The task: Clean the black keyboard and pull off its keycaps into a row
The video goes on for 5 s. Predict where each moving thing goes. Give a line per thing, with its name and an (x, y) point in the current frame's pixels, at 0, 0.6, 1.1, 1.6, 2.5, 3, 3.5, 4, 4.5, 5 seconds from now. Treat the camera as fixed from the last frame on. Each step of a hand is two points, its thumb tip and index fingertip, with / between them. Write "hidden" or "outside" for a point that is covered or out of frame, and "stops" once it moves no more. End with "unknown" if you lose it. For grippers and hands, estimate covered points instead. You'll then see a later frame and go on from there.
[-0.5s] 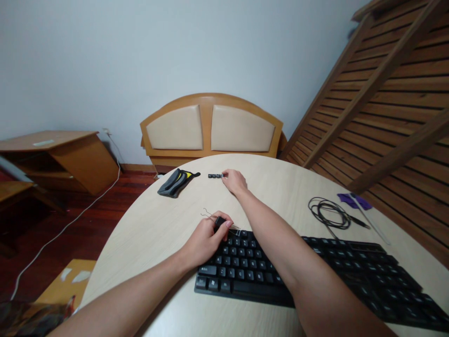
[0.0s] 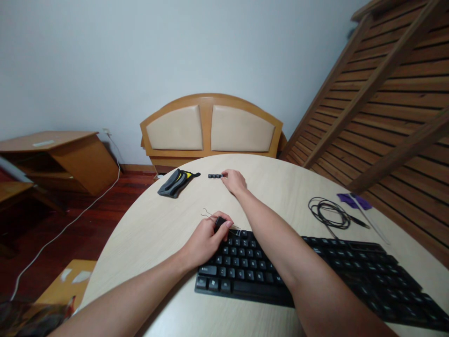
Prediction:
left hand: (231, 220)/(232, 226) (231, 220)/(232, 227) (231, 220)/(232, 227) (230, 220)/(231, 229) (233, 228)/(231, 227) (231, 225)/(235, 226) (233, 229)/(236, 232) (233, 227)/(236, 229) (235, 229)/(234, 240) (234, 229)/(235, 232)
right hand: (223, 178)/(222, 175) (223, 178)/(224, 173) (243, 218)/(239, 205) (247, 262)/(234, 231) (241, 239)/(239, 238) (246, 237)/(242, 235) stops

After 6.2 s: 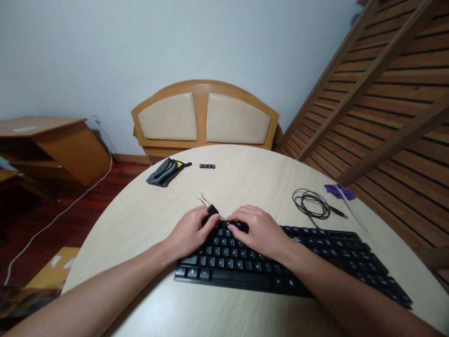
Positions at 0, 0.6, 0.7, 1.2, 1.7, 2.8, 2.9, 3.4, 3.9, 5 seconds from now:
left hand: (218, 215)/(216, 227) (218, 213)/(218, 222) (218, 213)/(218, 222) (219, 213)/(219, 221) (219, 215)/(222, 218) (219, 214)/(219, 219) (219, 214)/(220, 218) (219, 215)/(221, 217) stops

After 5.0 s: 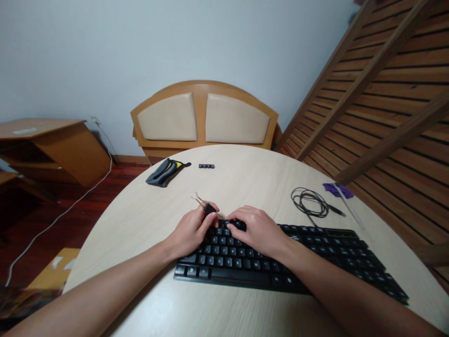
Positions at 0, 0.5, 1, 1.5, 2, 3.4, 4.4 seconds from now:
black keycap: (227, 223) (227, 223) (227, 220) (229, 216) (230, 205) (218, 164) (216, 167)
left hand: (215, 213)/(219, 214) (215, 212)/(219, 212) (213, 208)/(217, 210) (212, 205)/(214, 205) (213, 207)/(215, 207) stops
right hand: (230, 226)/(226, 223) (230, 225)/(226, 223) (231, 224)/(226, 220) (233, 220)/(228, 215) (232, 208)/(229, 205) (218, 168)/(217, 166) (228, 189)/(228, 182)

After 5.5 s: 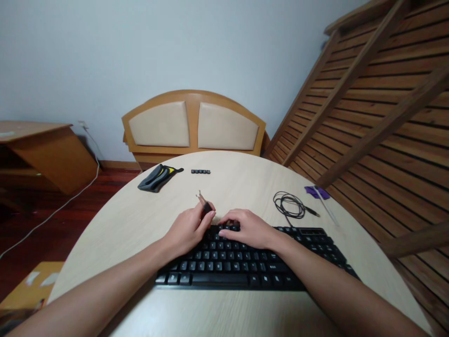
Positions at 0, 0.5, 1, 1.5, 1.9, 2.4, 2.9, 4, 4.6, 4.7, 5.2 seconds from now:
black keycap: hidden hidden hidden hidden (221, 226) (222, 223) (223, 218) (216, 169) stops
left hand: (214, 212)/(214, 214) (214, 215)/(214, 217) (215, 217)/(215, 218) (215, 216)/(215, 223) (215, 214)/(213, 226) (210, 206)/(212, 219) (209, 205)/(208, 218) stops
right hand: (220, 234)/(219, 228) (222, 229)/(221, 227) (222, 230)/(220, 227) (221, 231)/(219, 227) (221, 231)/(219, 228) (223, 229)/(221, 224) (225, 223)/(221, 217) (217, 172)/(217, 171) (214, 173)/(213, 171) stops

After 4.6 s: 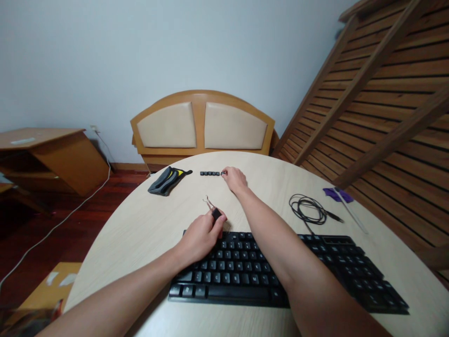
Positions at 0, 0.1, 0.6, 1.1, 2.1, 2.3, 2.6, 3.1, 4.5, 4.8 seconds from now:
wire keycap puller with black handle: (216, 213) (216, 214) (216, 214) (216, 214) (223, 222) (223, 227) (225, 228) (224, 225) stops
left hand: (226, 215)/(223, 228) (226, 215)/(223, 228) (226, 215)/(223, 228) (225, 215)/(222, 229) (234, 227)/(233, 229) (237, 233)/(235, 231) (236, 236)/(237, 232) (236, 231)/(235, 237) stops
right hand: (224, 175)/(223, 173) (224, 175)/(222, 173) (223, 175)/(222, 172) (226, 180)/(227, 167) (243, 243)/(239, 234) (244, 240)/(241, 236) (246, 238)/(241, 235) (245, 238)/(240, 237) (242, 242)/(237, 239) (241, 243)/(237, 240)

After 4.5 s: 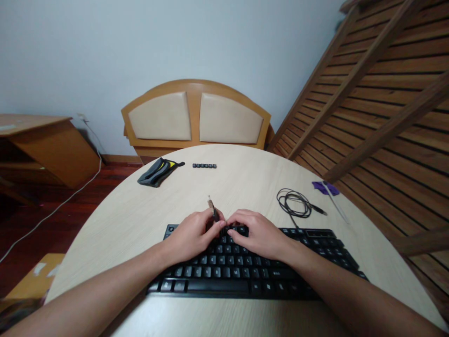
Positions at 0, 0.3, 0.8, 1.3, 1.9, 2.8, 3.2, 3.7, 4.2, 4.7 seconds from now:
wire keycap puller with black handle: (215, 214) (214, 214) (214, 215) (210, 209) stops
black keycap: hidden hidden hidden (229, 224) (231, 220) (235, 198) (229, 170) (225, 167) (221, 164) (220, 165)
left hand: (225, 222)/(225, 225) (224, 221)/(224, 224) (223, 219)/(223, 227) (218, 210)/(221, 220) (217, 208)/(222, 217) stops
right hand: (230, 231)/(225, 229) (229, 232)/(225, 229) (228, 233)/(225, 230) (231, 228)/(226, 224) (233, 224)/(228, 219) (235, 205)/(233, 202) (231, 174)/(229, 172) unknown

